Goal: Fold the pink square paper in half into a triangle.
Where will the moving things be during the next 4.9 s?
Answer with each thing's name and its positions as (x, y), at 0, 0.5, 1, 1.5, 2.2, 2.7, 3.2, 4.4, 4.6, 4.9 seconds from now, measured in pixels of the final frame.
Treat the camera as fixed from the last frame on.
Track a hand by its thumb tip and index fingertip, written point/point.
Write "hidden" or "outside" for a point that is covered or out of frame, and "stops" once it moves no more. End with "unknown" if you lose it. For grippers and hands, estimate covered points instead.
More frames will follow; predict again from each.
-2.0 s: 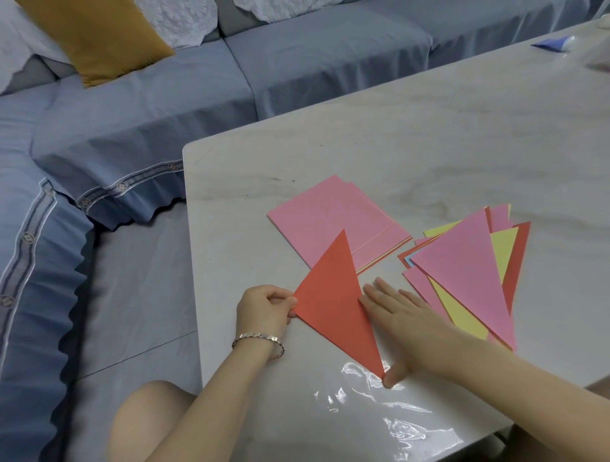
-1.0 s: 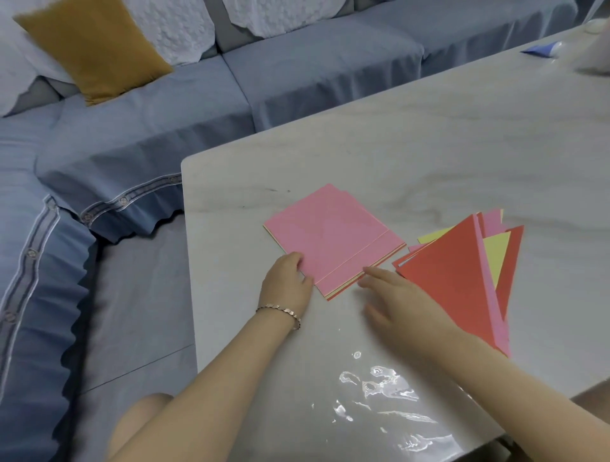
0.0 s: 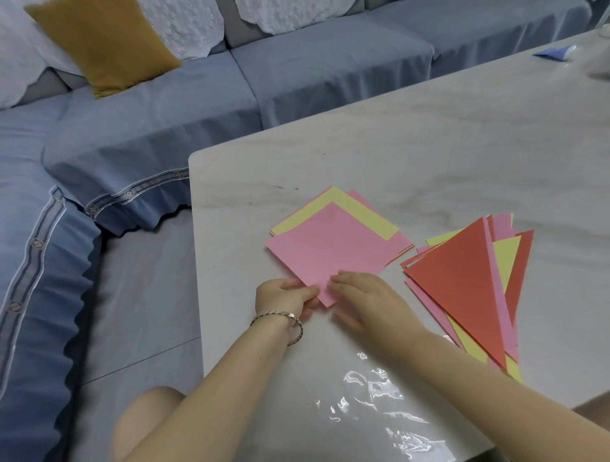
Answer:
pink paper sheet: (328, 252) (330, 285) (341, 296) (338, 306) (345, 325) (345, 327) (345, 330) (340, 300) (342, 303) (345, 305)
left hand: (320, 288)/(315, 282) (288, 284)/(275, 280) (304, 282)/(302, 286) (293, 313)/(298, 312) (332, 289)/(335, 266) (330, 291)/(338, 272) (331, 293)/(341, 272) (304, 300)/(311, 301) stops
right hand: (334, 314)/(331, 292) (353, 309)/(351, 321) (358, 353)/(355, 348) (356, 287)/(358, 293) (349, 286)/(357, 284) (352, 288)/(353, 282) (351, 289)/(349, 280) (351, 312)/(359, 330) (357, 291)/(371, 309) (350, 252)/(351, 238)

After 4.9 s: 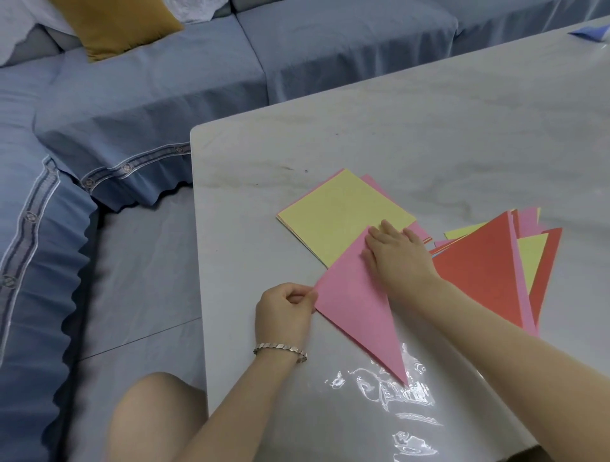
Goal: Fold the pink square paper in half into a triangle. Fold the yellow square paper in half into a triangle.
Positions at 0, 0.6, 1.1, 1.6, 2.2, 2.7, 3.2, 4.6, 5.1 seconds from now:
pink paper sheet: (357, 300) (360, 306) (361, 307) (424, 282) (507, 278) stops
yellow paper sheet: (341, 211) (341, 211) (341, 211) (341, 211) (353, 224) (351, 241) (345, 291) (382, 328) (391, 343)
left hand: (314, 293)/(319, 293) (313, 292)/(319, 293) (313, 292)/(319, 293) (354, 278)/(354, 279) (353, 270)/(339, 246) (344, 281)/(341, 292) (311, 269)/(285, 251) (372, 293)/(374, 276) (373, 297)/(386, 283)
right hand: (364, 243)/(365, 227) (370, 284)/(370, 228) (388, 369)/(379, 277) (413, 284)/(422, 251) (371, 283)/(363, 245) (367, 297)/(356, 287) (360, 346)/(360, 344) (381, 293)/(387, 300) (388, 292)/(390, 285)

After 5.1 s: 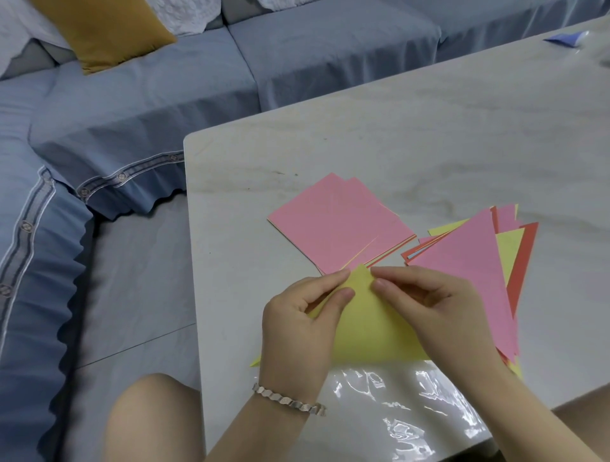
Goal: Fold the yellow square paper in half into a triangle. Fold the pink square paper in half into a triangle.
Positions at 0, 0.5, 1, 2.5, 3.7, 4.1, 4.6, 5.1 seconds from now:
yellow paper sheet: (366, 326) (366, 328) (364, 332) (341, 286) (344, 294) (345, 296) (384, 280) (473, 273)
left hand: (354, 288)/(363, 273) (350, 290)/(360, 273) (356, 295)/(358, 264) (300, 285)/(306, 288) (300, 288)/(303, 290) (301, 287)/(304, 290) (326, 274)/(327, 273) (334, 267)/(322, 251)
right hand: (367, 283)/(367, 275) (367, 284)/(366, 277) (364, 285)/(361, 281) (357, 311)/(356, 326) (361, 317)/(360, 239) (371, 366)/(364, 279) (373, 290)/(379, 259) (417, 280)/(410, 262)

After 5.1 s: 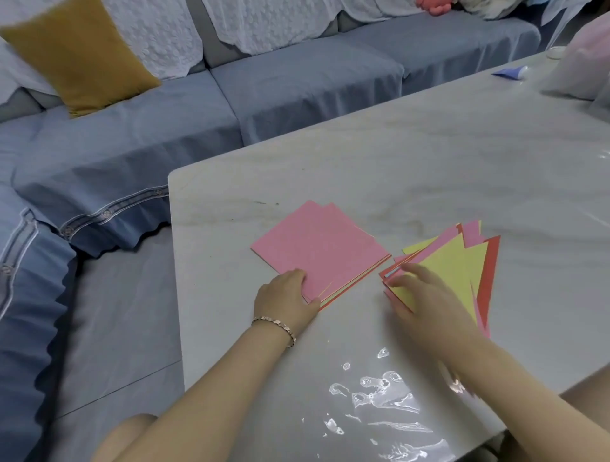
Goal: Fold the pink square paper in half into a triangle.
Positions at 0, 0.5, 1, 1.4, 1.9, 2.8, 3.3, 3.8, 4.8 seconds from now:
pink paper sheet: (307, 248) (311, 244) (305, 276) (302, 279) (311, 301) (315, 297) (320, 330) (329, 363) (334, 370)
left hand: (316, 290)/(304, 275) (308, 282)/(299, 293) (306, 320)/(312, 321) (306, 324)/(308, 331) (290, 312)/(257, 288) (283, 274)/(286, 273) (298, 304)/(307, 302) (320, 321)/(325, 304) (318, 327)/(328, 310)
right hand: (393, 298)/(386, 280) (329, 287)/(315, 263) (342, 321)/(330, 328) (332, 321)/(324, 326) (329, 346)/(324, 342) (336, 341)/(333, 353) (337, 305)/(339, 312) (333, 315)/(342, 309) (335, 322)/(332, 317)

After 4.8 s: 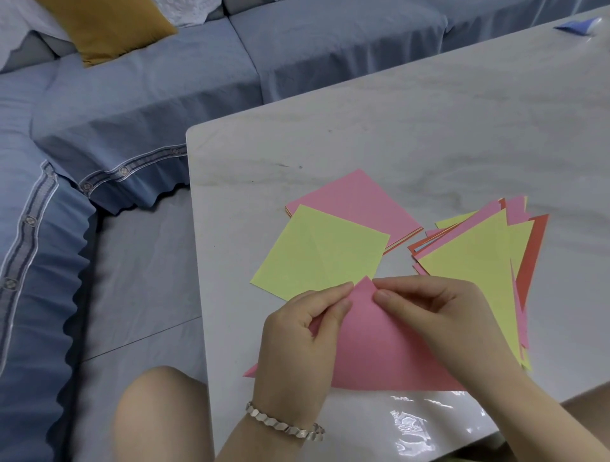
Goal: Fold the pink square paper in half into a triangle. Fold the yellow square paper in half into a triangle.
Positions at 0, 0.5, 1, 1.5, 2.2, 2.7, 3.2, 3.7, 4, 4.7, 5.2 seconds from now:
pink paper sheet: (372, 345) (366, 332) (360, 337) (349, 264) (347, 283) (349, 287) (356, 287) (368, 289) (399, 276) (475, 256) (489, 252)
yellow paper sheet: (320, 255) (320, 255) (320, 255) (320, 255) (320, 255) (320, 255) (320, 255) (320, 255) (320, 255) (331, 263) (332, 264)
left hand: (349, 298)/(363, 281) (353, 303)/(365, 288) (366, 305)/(371, 293) (307, 289)/(312, 290) (309, 285)/(312, 286) (307, 285)/(310, 287) (307, 285)/(311, 287) (316, 281)/(316, 281) (334, 268)/(333, 267) (307, 259)/(276, 235) (301, 257)/(286, 253)
right hand: (369, 294)/(368, 289) (369, 295)/(366, 292) (359, 301)/(353, 309) (330, 316)/(315, 312) (355, 246)/(352, 228) (355, 254)/(353, 211) (378, 335)/(370, 254) (366, 301)/(361, 259) (427, 271)/(419, 261) (490, 290)/(488, 280) (384, 303)/(354, 271)

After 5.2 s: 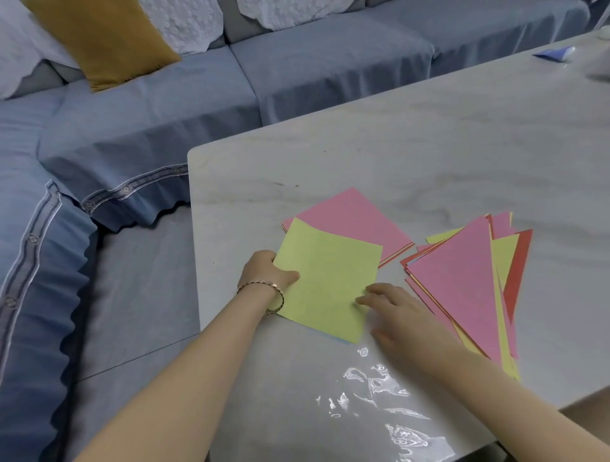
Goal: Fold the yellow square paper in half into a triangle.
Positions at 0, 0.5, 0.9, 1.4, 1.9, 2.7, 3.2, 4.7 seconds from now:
yellow paper sheet: (324, 278) (322, 288) (334, 285) (340, 289) (346, 304) (347, 309) (349, 315) (338, 305)
left hand: (297, 272)/(283, 269) (290, 280)/(288, 289) (304, 283)/(300, 297) (324, 267)/(325, 252) (335, 280)/(332, 268) (339, 280)/(343, 263) (333, 283)/(342, 274) (298, 295)/(299, 293)
right hand: (378, 317)/(348, 285) (361, 299)/(350, 294) (361, 286)/(358, 289) (367, 277)/(363, 281) (352, 270)/(357, 274) (358, 269)/(355, 261) (357, 275)/(355, 272) (348, 247)/(344, 230)

